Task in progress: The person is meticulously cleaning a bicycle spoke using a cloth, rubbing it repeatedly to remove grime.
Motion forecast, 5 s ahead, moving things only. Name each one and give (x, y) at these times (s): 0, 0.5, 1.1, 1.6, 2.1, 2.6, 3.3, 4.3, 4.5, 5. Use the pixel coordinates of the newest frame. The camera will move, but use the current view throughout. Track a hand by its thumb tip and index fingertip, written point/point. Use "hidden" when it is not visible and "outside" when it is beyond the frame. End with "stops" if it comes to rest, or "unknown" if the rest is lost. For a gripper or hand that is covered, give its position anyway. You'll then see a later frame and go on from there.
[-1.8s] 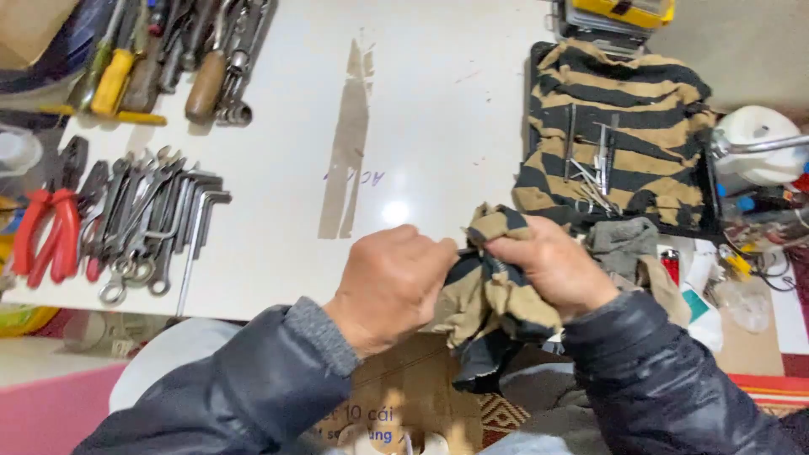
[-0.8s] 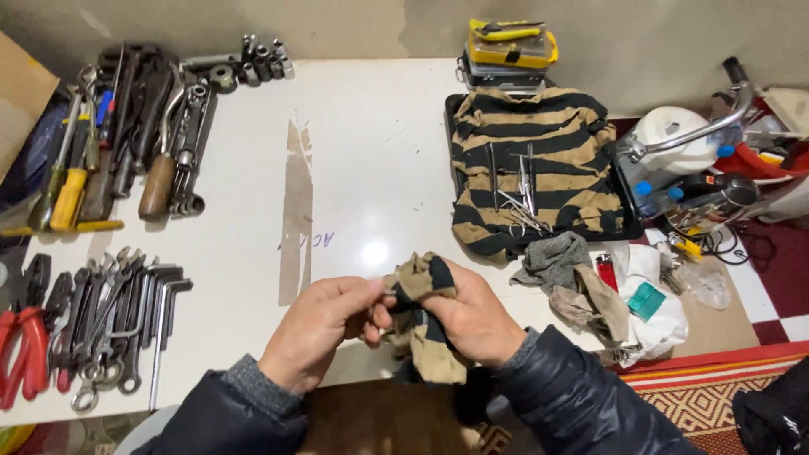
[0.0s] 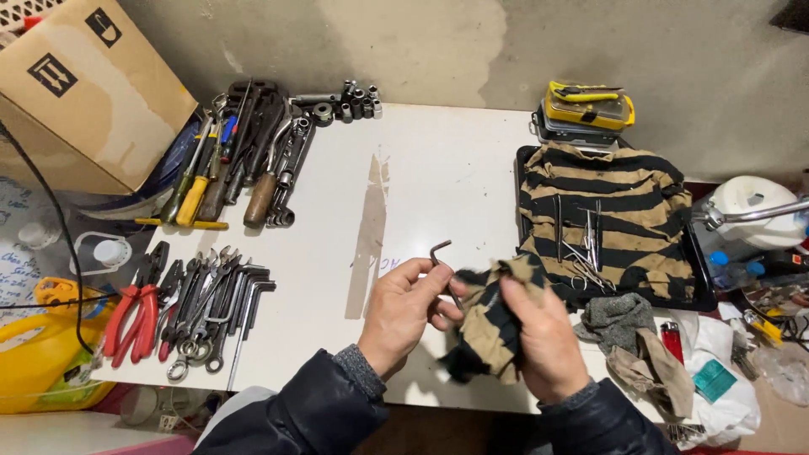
black and tan striped rag: (493, 322) (483, 313) (473, 313) (479, 305) (480, 299) (473, 306) (481, 277) (480, 276) (454, 264) (464, 266)
L-shaped metal hex key: (447, 276) (455, 277) (465, 278) (466, 277) (461, 285) (462, 275) (424, 246) (432, 241) (458, 266) (462, 276)
left hand: (449, 270)/(455, 278) (466, 301)/(476, 308) (458, 294)/(466, 293) (459, 290)/(469, 293) (458, 290)/(459, 295) (455, 286)/(460, 290) (424, 261)/(434, 265) (429, 262)/(434, 259) (451, 282)/(460, 282) (459, 283)/(464, 286)
right hand: (501, 280)/(477, 283) (487, 294)/(470, 272) (465, 295)/(448, 269) (467, 285)/(454, 268) (468, 283)/(458, 263) (464, 280)/(452, 273) (523, 247)/(498, 246) (498, 280)/(482, 261) (469, 278)/(449, 267) (481, 253)/(466, 247)

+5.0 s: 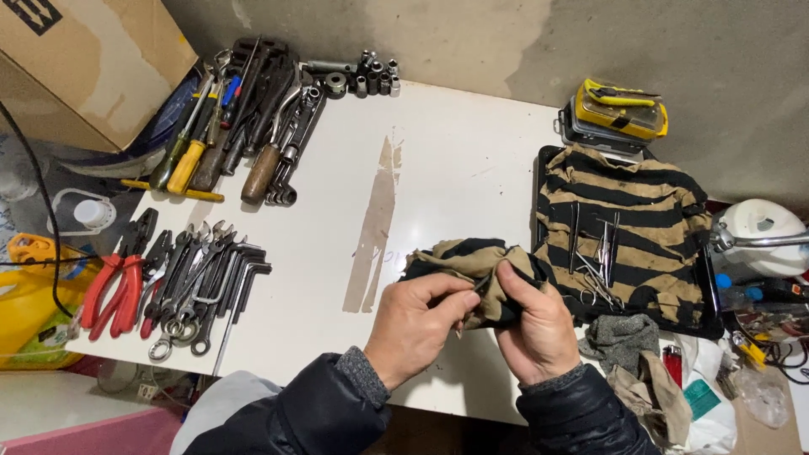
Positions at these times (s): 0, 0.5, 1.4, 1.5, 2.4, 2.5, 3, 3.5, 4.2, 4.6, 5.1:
black and tan striped rag: (480, 276) (484, 282) (481, 274) (481, 273) (485, 275) (485, 277) (486, 279) (485, 280) (484, 282) (485, 297) (486, 304)
left hand: (476, 295)/(480, 299) (480, 305)/(487, 315) (480, 295)/(487, 301) (478, 291)/(482, 304) (484, 305)/(491, 323) (483, 303)/(488, 319) (481, 307)/(488, 322) (480, 302)/(486, 323) (477, 296)/(482, 313) (469, 301)/(456, 326) (473, 301)/(471, 322)
right hand: (502, 264)/(484, 255) (504, 265)/(483, 257) (496, 274)/(496, 273) (483, 280)/(485, 289) (508, 264)/(493, 265) (495, 277)/(502, 291) (494, 278)/(496, 279) (505, 271)/(507, 284) (517, 274)/(482, 260) (481, 284)/(492, 292) (480, 285)/(479, 306)

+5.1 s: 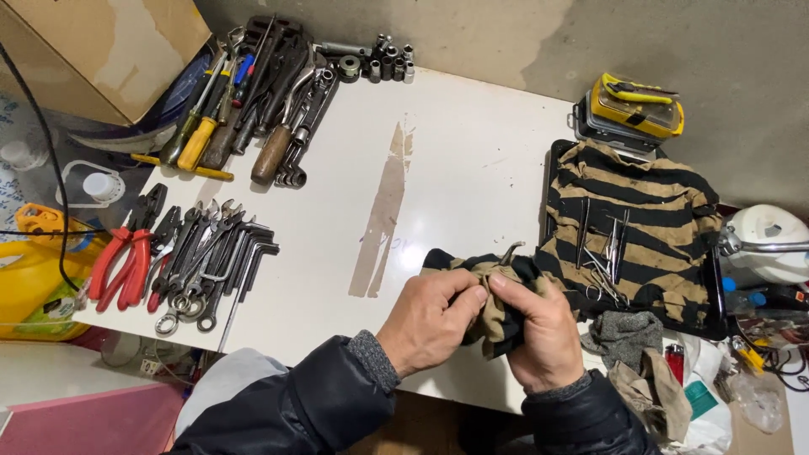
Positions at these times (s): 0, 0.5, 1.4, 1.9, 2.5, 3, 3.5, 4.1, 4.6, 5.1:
black and tan striped rag: (496, 293) (501, 289) (506, 287) (504, 289) (508, 290) (513, 291) (517, 295) (515, 297) (520, 293) (523, 298)
L-shaped metal hex key: (493, 274) (500, 285) (503, 289) (501, 285) (505, 284) (509, 289) (511, 278) (511, 284) (513, 294) (515, 296)
left hand: (483, 289)/(480, 310) (492, 303)/(483, 327) (493, 303)/(482, 326) (490, 298)/(488, 323) (493, 295)/(491, 319) (499, 301)/(494, 310) (492, 287)/(494, 315) (492, 292)/(498, 313) (500, 303)/(500, 325) (503, 309)/(502, 324)
right hand: (490, 274)/(488, 295) (510, 269)/(507, 272) (520, 267)/(518, 272) (519, 268)/(502, 271) (520, 266)/(504, 277) (526, 268)/(521, 281) (515, 275)/(517, 307) (524, 278)/(512, 282) (538, 271)/(513, 263) (542, 269)/(523, 268)

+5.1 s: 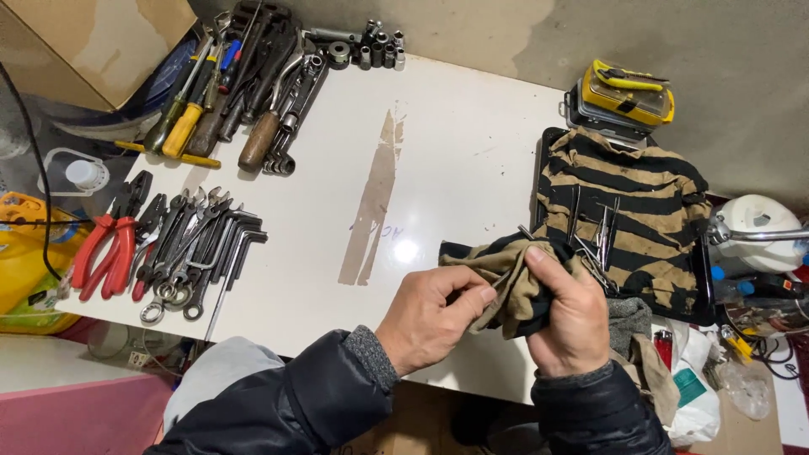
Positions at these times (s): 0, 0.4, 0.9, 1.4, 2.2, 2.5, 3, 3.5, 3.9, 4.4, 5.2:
black and tan striped rag: (512, 281) (506, 285) (505, 280) (506, 284) (480, 284) (500, 271) (495, 289) (515, 253) (492, 302) (473, 271) (488, 305)
L-shaped metal hex key: (504, 278) (497, 279) (497, 278) (498, 280) (478, 274) (471, 271) (485, 273) (479, 274) (477, 286) hidden hidden
left hand: (492, 291)/(491, 306) (487, 287)/(480, 300) (487, 285)/(475, 297) (488, 291)/(479, 303) (475, 279)/(473, 281) (455, 279)/(458, 298) (478, 279)/(482, 290) (472, 281)/(475, 300) (469, 284)/(462, 300) (455, 280)/(444, 302) (459, 300)/(470, 315)
right hand: (531, 251)/(513, 251) (511, 260)/(494, 263) (514, 255)/(490, 262) (514, 258)/(488, 261) (482, 291)/(485, 279) (519, 271)/(530, 248) (492, 272)/(486, 272) (520, 286)/(528, 233) (496, 290)/(492, 294) (502, 332)/(472, 277) (496, 305)/(483, 301)

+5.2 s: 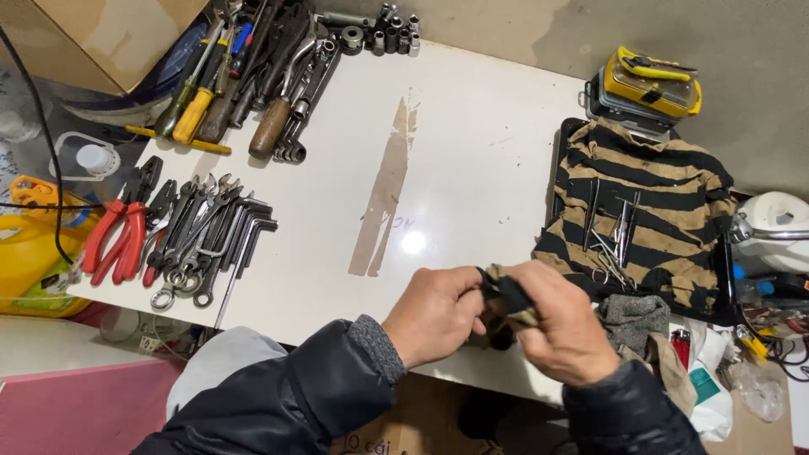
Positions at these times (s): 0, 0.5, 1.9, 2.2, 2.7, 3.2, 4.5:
black and tan striped rag: (506, 301) (551, 277) (567, 275) (516, 278) (537, 256) (529, 279) (522, 260)
L-shaped metal hex key: hidden (479, 257) (484, 265) (518, 261) (495, 248) (498, 269) (491, 235)
left hand: (476, 295)/(487, 310) (457, 263)/(463, 269) (462, 280)/(469, 290) (500, 281)/(508, 293) (474, 269)/(482, 279) (483, 257)/(489, 264) (473, 249)/(481, 255)
right hand: (514, 301)/(500, 297) (569, 275)/(569, 249) (591, 250)/(584, 247) (506, 278)/(491, 285) (598, 224)/(550, 213) (577, 253)/(532, 236) (543, 278)/(538, 244)

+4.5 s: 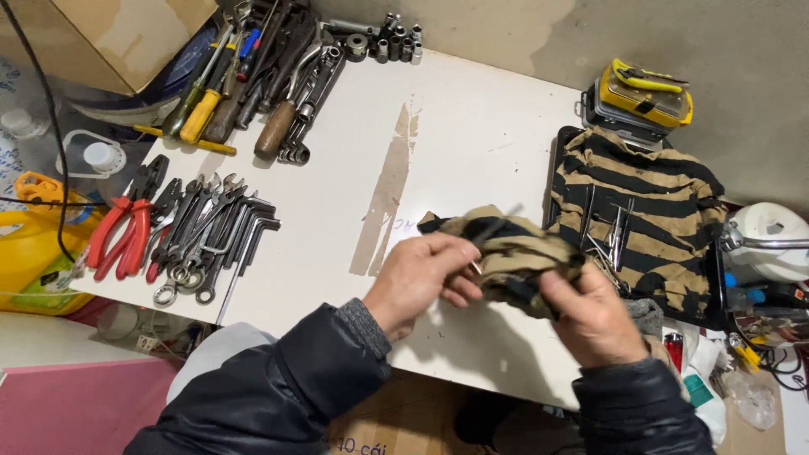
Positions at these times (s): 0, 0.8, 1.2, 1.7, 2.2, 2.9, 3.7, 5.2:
black and tan striped rag: (518, 259) (509, 276) (524, 267) (495, 278) (539, 277) (502, 337) (491, 322) (551, 297)
L-shaped metal hex key: (488, 234) (506, 260) (504, 266) (496, 266) (487, 266) (486, 293) (491, 291) (494, 274)
left hand: (471, 247)/(478, 254) (490, 268)/(490, 291) (490, 277)/(493, 291) (475, 277)/(467, 296) (466, 266)/(469, 291) (475, 290)/(474, 310) (485, 280)/(488, 285) (470, 274)/(475, 285)
right hand: (539, 277)/(534, 244) (498, 277)/(486, 275) (553, 249)/(541, 247) (504, 301)/(491, 265) (538, 285)/(538, 247) (532, 321)/(505, 278) (514, 304)/(500, 261) (627, 228)/(590, 247)

